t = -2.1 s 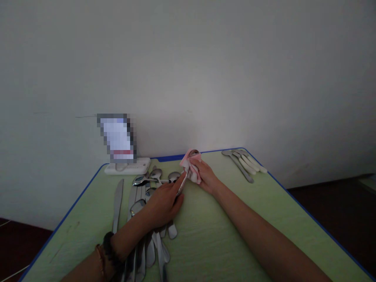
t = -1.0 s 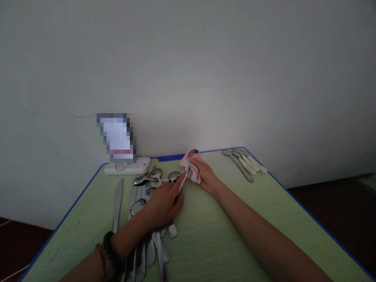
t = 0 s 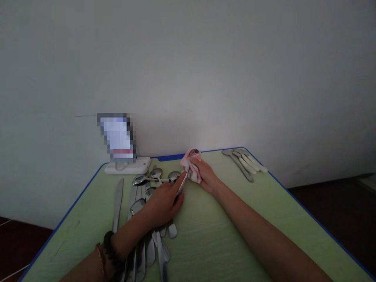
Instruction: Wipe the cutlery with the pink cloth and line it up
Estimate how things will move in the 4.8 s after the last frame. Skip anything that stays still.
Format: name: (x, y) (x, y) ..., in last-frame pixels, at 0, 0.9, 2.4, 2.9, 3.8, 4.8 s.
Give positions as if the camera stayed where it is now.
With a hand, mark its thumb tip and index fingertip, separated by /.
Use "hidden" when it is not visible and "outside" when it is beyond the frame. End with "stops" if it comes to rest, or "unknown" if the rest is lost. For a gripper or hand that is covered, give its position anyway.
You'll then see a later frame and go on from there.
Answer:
left hand: (181, 194)/(186, 171) (181, 194)/(186, 171) (181, 194)/(186, 172) (182, 194)/(187, 171) (183, 195)/(188, 175) (183, 188)/(185, 189)
right hand: (189, 158)/(189, 160) (189, 158)/(189, 160) (189, 158)/(189, 160) (189, 157)/(189, 160) (195, 153)/(193, 161) (191, 156)/(190, 167)

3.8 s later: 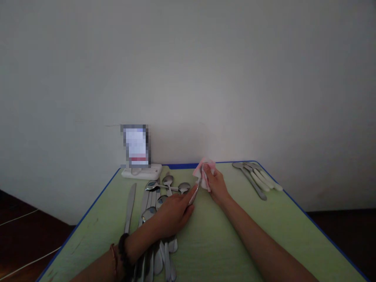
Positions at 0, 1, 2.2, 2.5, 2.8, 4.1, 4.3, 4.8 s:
pink and white cloth: (203, 172) (200, 178) (199, 178) (203, 180) (198, 194) (196, 201) stops
round steel spoon: (197, 187) (194, 185) (199, 178) (202, 177) (198, 190) (195, 198) (193, 196) (185, 192)
left hand: (192, 206)/(197, 186) (192, 199)/(194, 199) (195, 202)/(191, 210) (191, 193)/(189, 198) (188, 187)/(183, 175) (186, 185)/(185, 174) (184, 183)/(182, 172) (177, 177)/(174, 166)
right hand: (205, 165)/(203, 172) (201, 167)/(200, 178) (199, 170)/(198, 178) (201, 169)/(199, 177) (193, 183)/(194, 192) (188, 191)/(189, 197) stops

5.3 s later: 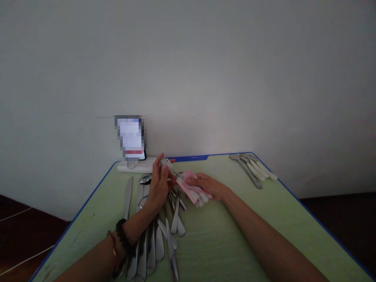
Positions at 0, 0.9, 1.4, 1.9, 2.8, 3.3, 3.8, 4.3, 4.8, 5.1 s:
round steel spoon: (182, 179) (183, 177) (180, 183) (184, 183) (189, 180) (189, 180) (190, 181) (180, 178) (176, 175) (172, 172)
left hand: (168, 165)/(165, 155) (168, 164)/(169, 166) (171, 168)/(171, 170) (179, 172)/(177, 170) (181, 172)/(184, 171) (177, 170)/(179, 165) (178, 170)/(179, 166) (163, 164)/(165, 158) (171, 166)/(172, 166) (171, 165)/(173, 168)
right hand: (186, 180)/(186, 186) (187, 179)/(186, 185) (182, 187)/(181, 188) (184, 185)/(183, 188) (186, 181)/(181, 181) stops

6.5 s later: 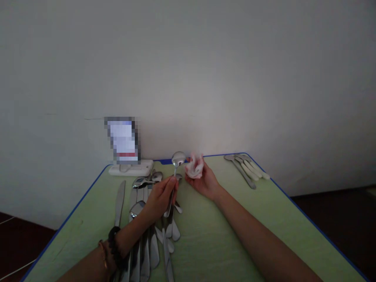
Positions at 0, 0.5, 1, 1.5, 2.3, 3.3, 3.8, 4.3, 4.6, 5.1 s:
round steel spoon: (174, 183) (181, 188) (180, 186) (181, 185) (187, 184) (185, 185) (186, 186) (185, 186) (186, 188) (186, 190)
left hand: (176, 177)/(177, 191) (185, 186)/(184, 199) (182, 184)/(182, 196) (184, 187)/(184, 198) (185, 191)/(185, 199) (183, 190)/(177, 206) (186, 194)/(177, 207) (187, 197)/(177, 208) stops
right hand: (200, 156)/(191, 158) (199, 156)/(189, 161) (195, 166)/(191, 161) (204, 156)/(192, 161) (202, 154)/(196, 157) (199, 156)/(193, 159) (196, 158)/(192, 162) (195, 158)/(191, 162) (193, 159)/(190, 165) (190, 161)/(187, 168)

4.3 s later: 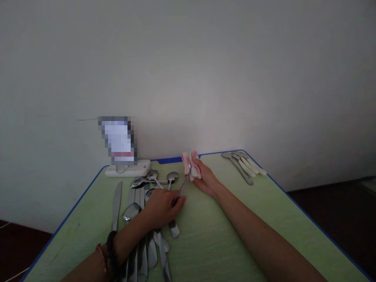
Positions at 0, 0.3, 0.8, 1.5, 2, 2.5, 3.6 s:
pink and white cloth: (192, 165) (190, 166) (188, 168) (179, 176) (189, 168) (190, 164) (195, 161)
round steel spoon: (183, 185) (183, 187) (183, 188) (178, 186) (182, 187) (182, 176) (181, 178)
left hand: (184, 195)/(175, 206) (184, 197)/(175, 206) (184, 197)/(176, 205) (183, 193)/(177, 202) (185, 193)/(177, 203) (180, 190)/(178, 199) (179, 186)/(173, 204)
right hand: (192, 156)/(188, 160) (190, 157)/(186, 163) (187, 159)/(184, 166) (181, 173)/(185, 184) (189, 159)/(184, 166) (191, 159)/(189, 165) (196, 156)/(192, 162)

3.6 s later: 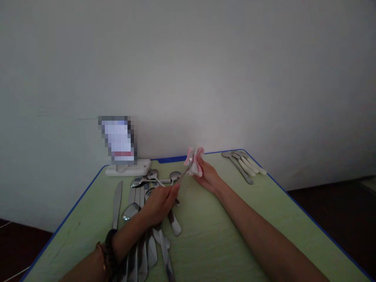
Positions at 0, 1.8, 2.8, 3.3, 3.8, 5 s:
pink and white cloth: (195, 161) (189, 177) (197, 178) (194, 183) (192, 190) (194, 200)
round steel spoon: (182, 177) (174, 184) (172, 186) (172, 185) (172, 185) (173, 188)
left hand: (179, 185)/(173, 204) (162, 170)/(159, 192) (161, 175)/(156, 181) unknown
right hand: (196, 155)/(192, 161) (189, 166)/(187, 175) (194, 163)/(192, 175) unknown

